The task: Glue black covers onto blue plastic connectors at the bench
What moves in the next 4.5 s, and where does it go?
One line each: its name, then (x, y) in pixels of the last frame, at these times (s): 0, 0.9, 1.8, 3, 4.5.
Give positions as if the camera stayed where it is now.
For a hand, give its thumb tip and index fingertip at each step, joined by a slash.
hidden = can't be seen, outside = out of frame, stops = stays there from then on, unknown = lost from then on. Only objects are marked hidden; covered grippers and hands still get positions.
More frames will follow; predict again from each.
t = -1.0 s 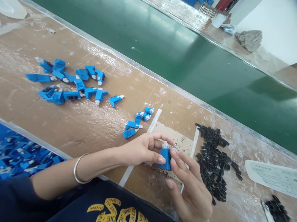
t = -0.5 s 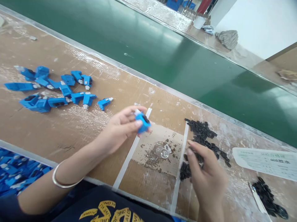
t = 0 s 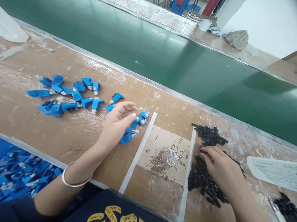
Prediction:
blue plastic connector: (145, 115) (151, 127) (160, 155) (163, 164) (115, 106)
small black cover: hidden hidden (191, 161) (176, 167) hidden
left hand: (136, 114)/(136, 106) (150, 128)/(154, 125) (164, 159)/(162, 151) (166, 168)/(169, 153) (118, 109)/(115, 106)
right hand: (204, 152)/(199, 151) (204, 155)/(203, 159) (193, 165)/(189, 158) (178, 172)/(180, 163) (214, 172)/(210, 166)

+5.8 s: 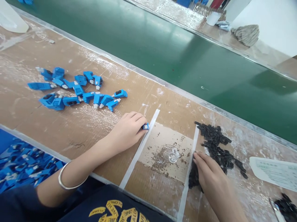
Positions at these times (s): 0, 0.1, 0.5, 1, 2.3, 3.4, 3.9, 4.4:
blue plastic connector: (145, 126) (146, 127) (156, 143) (154, 149) (164, 167) (117, 105) hidden hidden
white glue bottle with blue nozzle: (276, 173) (276, 173) (276, 173) (276, 173) (276, 173) (276, 173) (251, 168) (233, 163)
small black cover: hidden hidden hidden (180, 163) (173, 172) hidden hidden hidden
left hand: (145, 127)/(144, 128) (146, 128)/(146, 128) (157, 147)/(152, 144) (162, 151)/(159, 144) (170, 162)/(178, 159) (126, 110)/(125, 96) unknown
right hand: (197, 164)/(191, 154) (202, 167)/(191, 155) (200, 163)/(191, 156) (182, 167)/(176, 158) (178, 177)/(179, 169) unknown

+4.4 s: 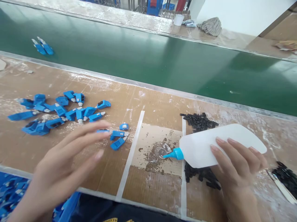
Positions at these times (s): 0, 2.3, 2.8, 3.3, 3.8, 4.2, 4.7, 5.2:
blue plastic connector: (124, 126) (135, 134) (150, 152) (149, 153) (148, 154) (148, 157) (144, 158) (146, 159)
white glue bottle with blue nozzle: (218, 146) (295, 158) stops
small black cover: hidden hidden hidden hidden (191, 131) (183, 147) (165, 155) (166, 155)
right hand: (214, 149)/(207, 149) (216, 148)/(224, 142) (194, 133)/(195, 132) (194, 134)/(190, 131) (190, 134)/(190, 129) (186, 154)/(184, 143) (171, 158)/(164, 148) (171, 159)/(164, 148)

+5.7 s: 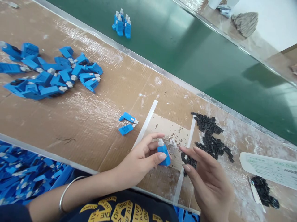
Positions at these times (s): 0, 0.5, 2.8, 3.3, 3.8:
blue plastic connector: (163, 154) (174, 163) (104, 116) hidden hidden
bunch of blue connectors: (122, 24) (122, 24) (122, 24) (122, 24) (182, 48)
small black cover: (184, 158) (183, 165) hidden hidden hidden
left hand: (169, 153)/(166, 137) (182, 160)/(177, 146) (112, 112)/(115, 112) (96, 68)/(91, 47) (178, 51)/(177, 45)
right hand: (186, 163)/(193, 148) (187, 171)/(190, 165) unknown

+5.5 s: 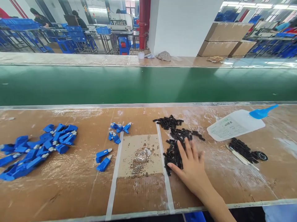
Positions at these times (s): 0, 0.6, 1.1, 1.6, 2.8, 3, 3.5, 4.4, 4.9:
blue plastic connector: (104, 163) (104, 163) (104, 163) (106, 169) (124, 155) (121, 157) (120, 158) (124, 165) (123, 165)
small black cover: hidden hidden hidden (155, 139) (144, 156) (142, 156) (143, 157) (138, 164) (139, 165)
right hand: (171, 158)/(178, 140) (168, 133)/(164, 131) (162, 135)/(161, 137) (157, 139)/(154, 135) (151, 158)/(138, 150) (154, 158)/(136, 149) (151, 159)/(138, 149) (143, 167)/(138, 163) (145, 170)/(134, 165)

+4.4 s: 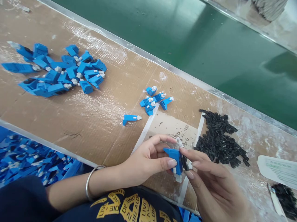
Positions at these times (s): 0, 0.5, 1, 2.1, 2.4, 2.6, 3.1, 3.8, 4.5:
blue plastic connector: (174, 162) (173, 161) (166, 159) (99, 94) stops
blue plastic connector: (131, 118) (131, 118) (131, 118) (139, 127) (151, 134) (151, 135) (148, 134) (174, 156) (176, 160)
small black cover: (184, 162) (181, 161) (172, 157) hidden hidden hidden hidden hidden hidden
small black cover: hidden hidden hidden (192, 148) (193, 150) (193, 150) (181, 148) (194, 163) (184, 164)
left hand: (180, 161)/(176, 144) (181, 161)/(176, 146) (171, 157)/(168, 148) (141, 125)/(143, 122) (154, 130)/(157, 130) (156, 133)/(158, 133) (152, 130)/(159, 132) (178, 155)/(179, 147) (181, 159)/(175, 151)
right hand: (188, 169)/(191, 167) (183, 168)/(181, 164) (171, 197)/(173, 160) (195, 156)/(191, 152) (196, 151)/(191, 148) (194, 152)/(191, 148) (183, 154)/(180, 144) (193, 169)/(202, 155) (186, 171)/(185, 164)

